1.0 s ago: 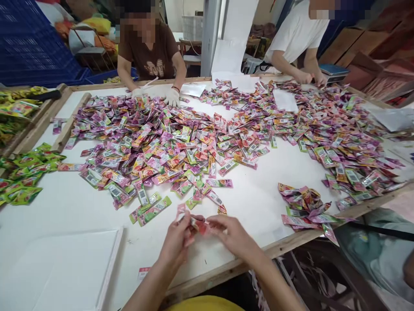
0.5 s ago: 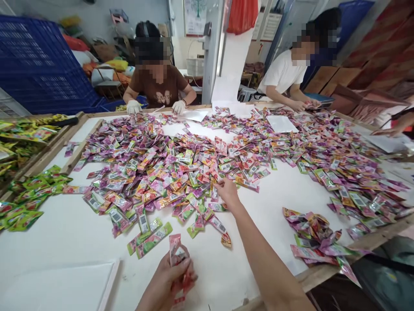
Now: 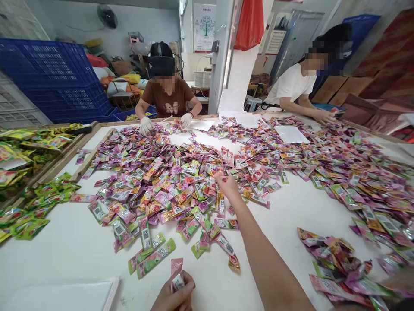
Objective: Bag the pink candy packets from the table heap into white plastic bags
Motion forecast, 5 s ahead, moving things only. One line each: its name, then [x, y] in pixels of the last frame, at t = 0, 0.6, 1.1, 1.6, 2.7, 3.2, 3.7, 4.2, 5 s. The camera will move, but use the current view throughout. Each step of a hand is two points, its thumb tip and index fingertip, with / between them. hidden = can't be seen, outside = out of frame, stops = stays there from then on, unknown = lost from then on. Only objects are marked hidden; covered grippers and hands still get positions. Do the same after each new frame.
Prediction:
bunch of mostly pink candy packets: [178, 281] [180, 263] [168, 280] [156, 297] [157, 297] [158, 293] [154, 295] outside outside
left hand: [192, 281]/[190, 290] [191, 262]/[191, 258] unknown
right hand: [218, 179]/[224, 180] [187, 291]/[180, 265] [218, 201]/[220, 203] [213, 209]/[220, 209] [208, 226]/[199, 217] [189, 179]/[190, 176] [179, 195]/[179, 193] [146, 294]/[151, 271] [209, 228]/[200, 226]

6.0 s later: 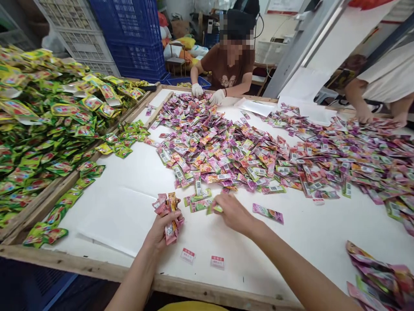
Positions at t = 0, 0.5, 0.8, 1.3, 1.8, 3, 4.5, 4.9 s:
bunch of mostly pink candy packets: [168, 214] [182, 224] [190, 229] [197, 224] [196, 220] [193, 221] [224, 247] [234, 253]
left hand: [181, 213]/[179, 205] [189, 233]/[190, 220] [204, 240]/[201, 237] [205, 225]/[205, 211] [205, 223]/[205, 209] [201, 223]/[203, 212] [241, 281]/[238, 257] outside/[244, 254]
right hand: [218, 211]/[214, 211] [196, 213]/[196, 208] [189, 225]/[194, 203] [267, 201]/[264, 195] [261, 177]/[260, 176] [225, 164]/[230, 163] [212, 281]/[217, 243] [219, 270]/[227, 251]

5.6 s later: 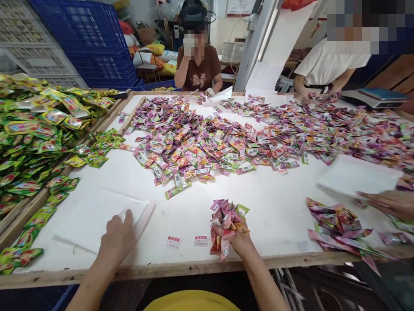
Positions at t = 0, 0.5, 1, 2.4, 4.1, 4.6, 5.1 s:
bunch of mostly pink candy packets: [226, 225] [264, 221] [224, 210] [219, 208] hidden hidden hidden
white plastic bag: [103, 222] [193, 204] [190, 197] [220, 169] [227, 197] [224, 208] [217, 206]
left hand: [127, 230]/[129, 213] [206, 212]/[206, 202] [210, 199]/[214, 196] [223, 204]/[220, 197] [228, 229]/[226, 208] [234, 258]/[237, 250] [228, 193]/[230, 188]
right hand: [215, 229]/[221, 219] [255, 216]/[257, 209] [228, 219]/[229, 209] [224, 193]/[225, 192] [227, 214]/[225, 218] unknown

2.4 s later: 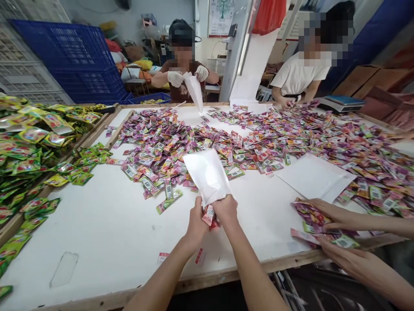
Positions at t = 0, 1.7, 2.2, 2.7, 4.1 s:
white plastic bag: [208, 177] [215, 205] [212, 217] [207, 213] [215, 205]
left hand: [214, 211]/[210, 205] [220, 237]/[217, 215] [227, 267]/[229, 258] [218, 199]/[220, 194] [214, 236]/[221, 236]
right hand: [214, 200]/[216, 199] [219, 222]/[217, 225] unknown

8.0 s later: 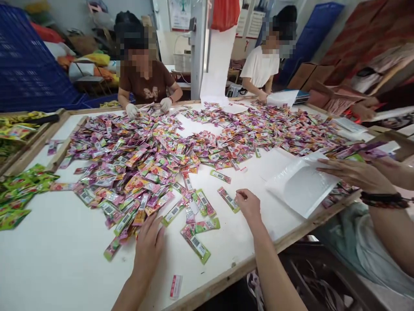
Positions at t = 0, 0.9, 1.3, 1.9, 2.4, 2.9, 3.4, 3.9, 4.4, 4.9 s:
bunch of mostly green candy packets: hidden [210, 207] [195, 235] [176, 243] [174, 251] [120, 239] [137, 248] [138, 245] [140, 247] [134, 246]
red candy packet: hidden [247, 210] [247, 210] [247, 210] [247, 210] [223, 202] [190, 187] [208, 222] stops
purple and green candy packet: hidden hidden hidden [198, 196] [198, 196] [198, 196] [197, 199] [221, 222] stops
red candy packet: hidden hidden hidden hidden hidden hidden hidden [213, 190] [221, 196] [222, 202]
left hand: [164, 228]/[165, 217] [167, 220]/[170, 216] [198, 247]/[194, 227] [185, 243]/[185, 232] [183, 253]/[183, 247] [134, 229]/[135, 223] [148, 236]/[151, 229] [151, 234]/[153, 226] [150, 235]/[154, 227] [143, 233]/[146, 227]
right hand: [239, 195]/[237, 194] [205, 212]/[206, 206] [195, 233]/[189, 220] [211, 226]/[213, 226] [198, 242]/[195, 242] [222, 201]/[224, 203] [190, 179]/[191, 177] [222, 184]/[217, 182] [223, 194]/[219, 188] [180, 196]/[176, 189]

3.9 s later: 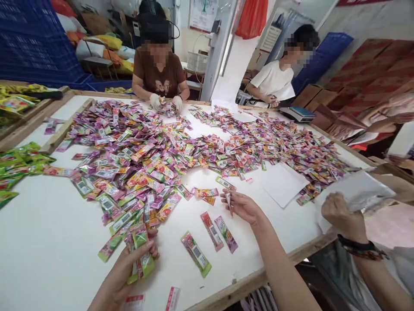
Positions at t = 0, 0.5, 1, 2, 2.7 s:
bunch of mostly green candy packets: [140, 251] [141, 252] [134, 250] [124, 255] [115, 267]
red candy packet: [228, 200] [232, 207] [233, 213] stops
left hand: [155, 240]/[156, 229] [153, 240]/[156, 231] [145, 237]/[148, 229] [139, 240]/[139, 232] [135, 267]/[130, 254]
right hand: [232, 194]/[225, 190] [230, 203]/[225, 195] [186, 199]/[181, 191] [160, 223]/[164, 220] [119, 249]/[112, 256]

